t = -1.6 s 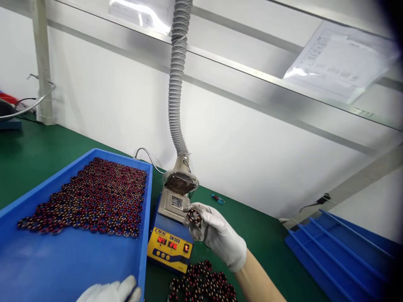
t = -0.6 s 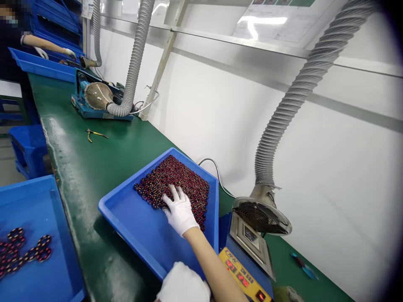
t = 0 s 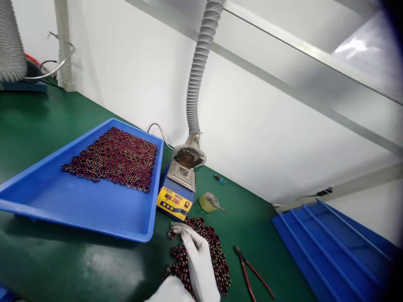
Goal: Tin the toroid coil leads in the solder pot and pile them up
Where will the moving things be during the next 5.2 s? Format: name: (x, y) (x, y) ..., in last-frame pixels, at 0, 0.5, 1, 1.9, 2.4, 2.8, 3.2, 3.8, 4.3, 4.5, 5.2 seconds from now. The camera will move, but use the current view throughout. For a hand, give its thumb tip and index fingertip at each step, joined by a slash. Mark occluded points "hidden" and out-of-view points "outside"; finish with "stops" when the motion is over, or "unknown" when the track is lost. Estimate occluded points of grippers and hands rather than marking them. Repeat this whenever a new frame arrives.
red and copper wound toroid coil: hidden hidden (228, 205) (220, 211) (225, 217) (220, 209) (221, 209) (211, 210) (205, 207) (207, 207) (216, 206)
right hand: (182, 228)/(173, 225) (173, 240)/(171, 239) (239, 212)/(229, 192) (244, 200)/(234, 200) (241, 212)/(231, 211) (241, 208)/(230, 196) (217, 199)/(207, 192) (214, 207)/(201, 197) (211, 204)/(201, 196) (219, 207)/(206, 195) (224, 204)/(211, 195)

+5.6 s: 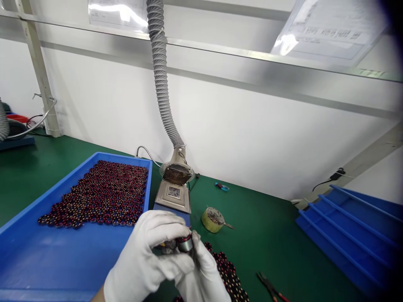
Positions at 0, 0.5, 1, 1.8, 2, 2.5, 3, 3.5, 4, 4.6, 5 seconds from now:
red and copper wound toroid coil: (184, 243) (185, 237) (187, 239) (182, 243) (180, 246) (183, 247) (181, 242) (178, 245) (182, 247) (177, 249) (175, 250)
left hand: (185, 254)/(191, 236) (175, 254)/(186, 224) (176, 249)/(189, 229) (168, 245)/(176, 233) (171, 245)/(177, 247) (172, 247)/(181, 250) (170, 239)/(179, 238) (178, 235)/(181, 219) (175, 233)/(177, 224) (175, 232)/(174, 222) (175, 231)/(172, 223)
right hand: (193, 234)/(182, 227) (193, 231)/(185, 224) (193, 231)/(186, 225) (188, 237)/(183, 226) (182, 235)/(181, 227) (186, 239)/(185, 231) (187, 236)/(186, 229) (176, 248)/(183, 249) (179, 246)/(188, 249) (175, 248)/(181, 251) (174, 252)/(178, 253)

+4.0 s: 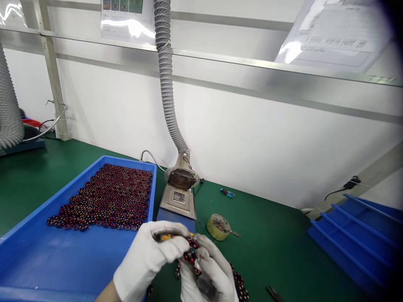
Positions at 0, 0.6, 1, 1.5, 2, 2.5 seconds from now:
left hand: (182, 238)/(184, 229) (182, 237)/(181, 227) (182, 236)/(179, 227) (179, 232)/(177, 221) (170, 227)/(169, 213) (166, 220)/(162, 207)
right hand: (186, 252)/(196, 255) (182, 254)/(189, 257) (181, 257)/(186, 258) (183, 255)/(190, 258) (186, 258)/(199, 255) (182, 256)/(195, 252)

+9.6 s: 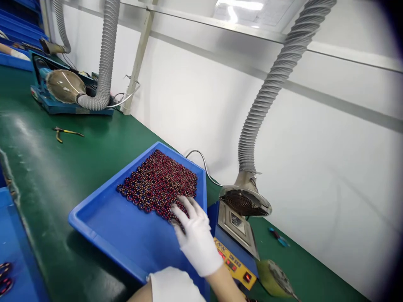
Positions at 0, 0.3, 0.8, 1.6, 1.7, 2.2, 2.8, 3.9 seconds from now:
left hand: outside outside outside outside/(238, 279) outside/(283, 284) outside outside (312, 290)/(316, 294)
right hand: (177, 222)/(171, 208) outside outside unknown

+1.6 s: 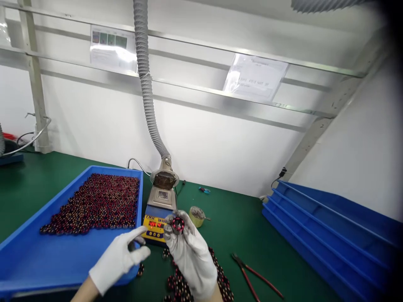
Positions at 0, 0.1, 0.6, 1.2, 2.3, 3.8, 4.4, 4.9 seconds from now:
red and copper wound toroid coil: (178, 225) (178, 220) (172, 218) (165, 217) (170, 215) (166, 218) (166, 216) (173, 216)
left hand: (146, 247)/(146, 228) (156, 243)/(154, 212) (167, 221)/(173, 209) (164, 218)/(167, 208) (156, 204)/(160, 205) (162, 212)/(166, 214) (159, 210)/(162, 211) (169, 223)/(173, 209)
right hand: (187, 231)/(185, 214) (186, 224)/(182, 210) (174, 222)/(174, 210) (178, 213)/(175, 208) (175, 213)/(170, 208) (167, 217)/(167, 213) (170, 217)/(167, 211) (178, 212)/(170, 209)

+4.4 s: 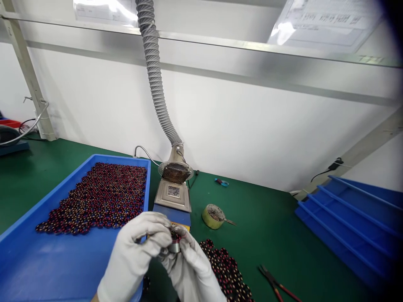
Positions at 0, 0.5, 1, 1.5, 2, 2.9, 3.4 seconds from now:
red and copper wound toroid coil: (174, 242) (185, 243) (180, 252) (179, 252) (178, 249) (176, 251) (180, 248)
left hand: (164, 233)/(168, 238) (180, 251)/(187, 233) (156, 231)/(160, 233) (158, 237)/(161, 239) (162, 243)/(169, 246) (176, 230)/(181, 232) (164, 233)/(166, 229)
right hand: (181, 242)/(176, 228) (194, 237)/(181, 228) (180, 237)/(177, 236) (184, 239)/(180, 236) (180, 242)/(181, 233) (173, 255)/(185, 267) (175, 248)/(182, 265)

